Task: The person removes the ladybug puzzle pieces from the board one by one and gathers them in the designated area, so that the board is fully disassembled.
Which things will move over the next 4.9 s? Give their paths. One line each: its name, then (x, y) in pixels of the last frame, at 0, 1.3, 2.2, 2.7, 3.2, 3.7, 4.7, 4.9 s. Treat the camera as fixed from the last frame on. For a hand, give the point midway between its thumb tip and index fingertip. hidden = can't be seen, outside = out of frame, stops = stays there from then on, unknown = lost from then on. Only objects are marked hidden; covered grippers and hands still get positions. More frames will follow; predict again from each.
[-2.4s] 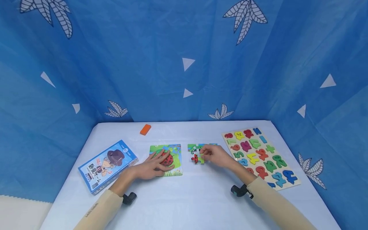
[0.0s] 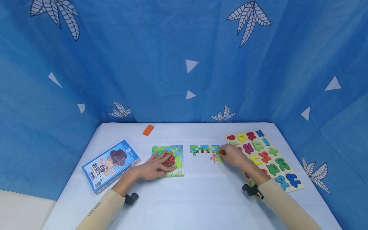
right hand: (219, 157) (220, 158) (188, 159) (170, 158) (167, 158) stops

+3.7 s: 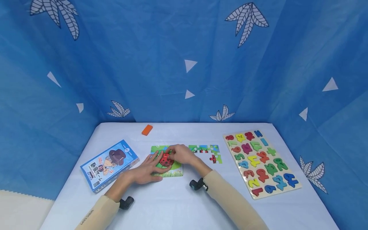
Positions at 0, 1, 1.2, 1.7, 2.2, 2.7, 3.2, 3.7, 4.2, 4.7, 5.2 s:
red spotted ladybug body puzzle piece: (166, 158) (166, 158) (165, 157) (164, 157) (169, 156) (185, 156) (200, 156) (205, 157) stops
right hand: (165, 156) (165, 156) (165, 156) (165, 155) (171, 152) (185, 150) (199, 151) (205, 153) stops

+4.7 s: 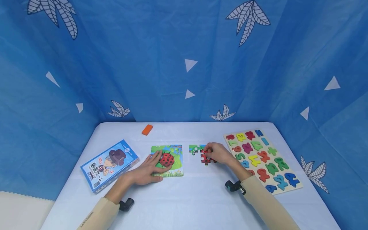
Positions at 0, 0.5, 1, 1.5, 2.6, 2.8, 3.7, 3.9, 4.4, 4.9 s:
right hand: (205, 155) (204, 155) (204, 155) (204, 154) (167, 161) (162, 162) (160, 162) (160, 161) (158, 160) (165, 158)

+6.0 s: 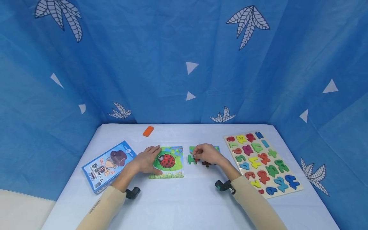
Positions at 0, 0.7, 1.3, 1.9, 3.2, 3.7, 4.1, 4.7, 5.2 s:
green grass corner puzzle piece: (178, 172) (178, 172) (178, 172) (178, 172) (178, 172) (179, 171) (178, 170) (176, 169) (189, 167)
left hand: (161, 162) (161, 162) (161, 162) (165, 165) (167, 172) stops
right hand: (193, 157) (195, 158) (195, 158) (196, 158) (178, 170) (177, 170) (176, 169) (175, 167) (189, 163)

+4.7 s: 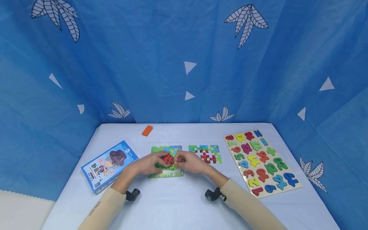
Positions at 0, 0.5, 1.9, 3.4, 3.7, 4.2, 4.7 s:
green grass corner puzzle piece: (175, 168) (189, 166) (218, 168) stops
right hand: (174, 166) (188, 162) (218, 164) (218, 165) (218, 165) (218, 165) (197, 163)

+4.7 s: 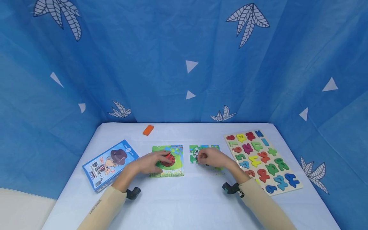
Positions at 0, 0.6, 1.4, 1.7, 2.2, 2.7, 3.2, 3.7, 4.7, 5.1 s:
leaf and grass edge puzzle piece: (167, 171) (167, 171) (167, 171) (166, 170) (166, 170) (170, 168) (174, 166) (193, 166) (205, 170) (207, 170)
left hand: (166, 169) (164, 162) stops
right hand: (198, 163) (169, 170) (165, 172) (165, 171) (165, 172) (165, 169) (172, 165) (191, 165) (204, 170) (205, 169)

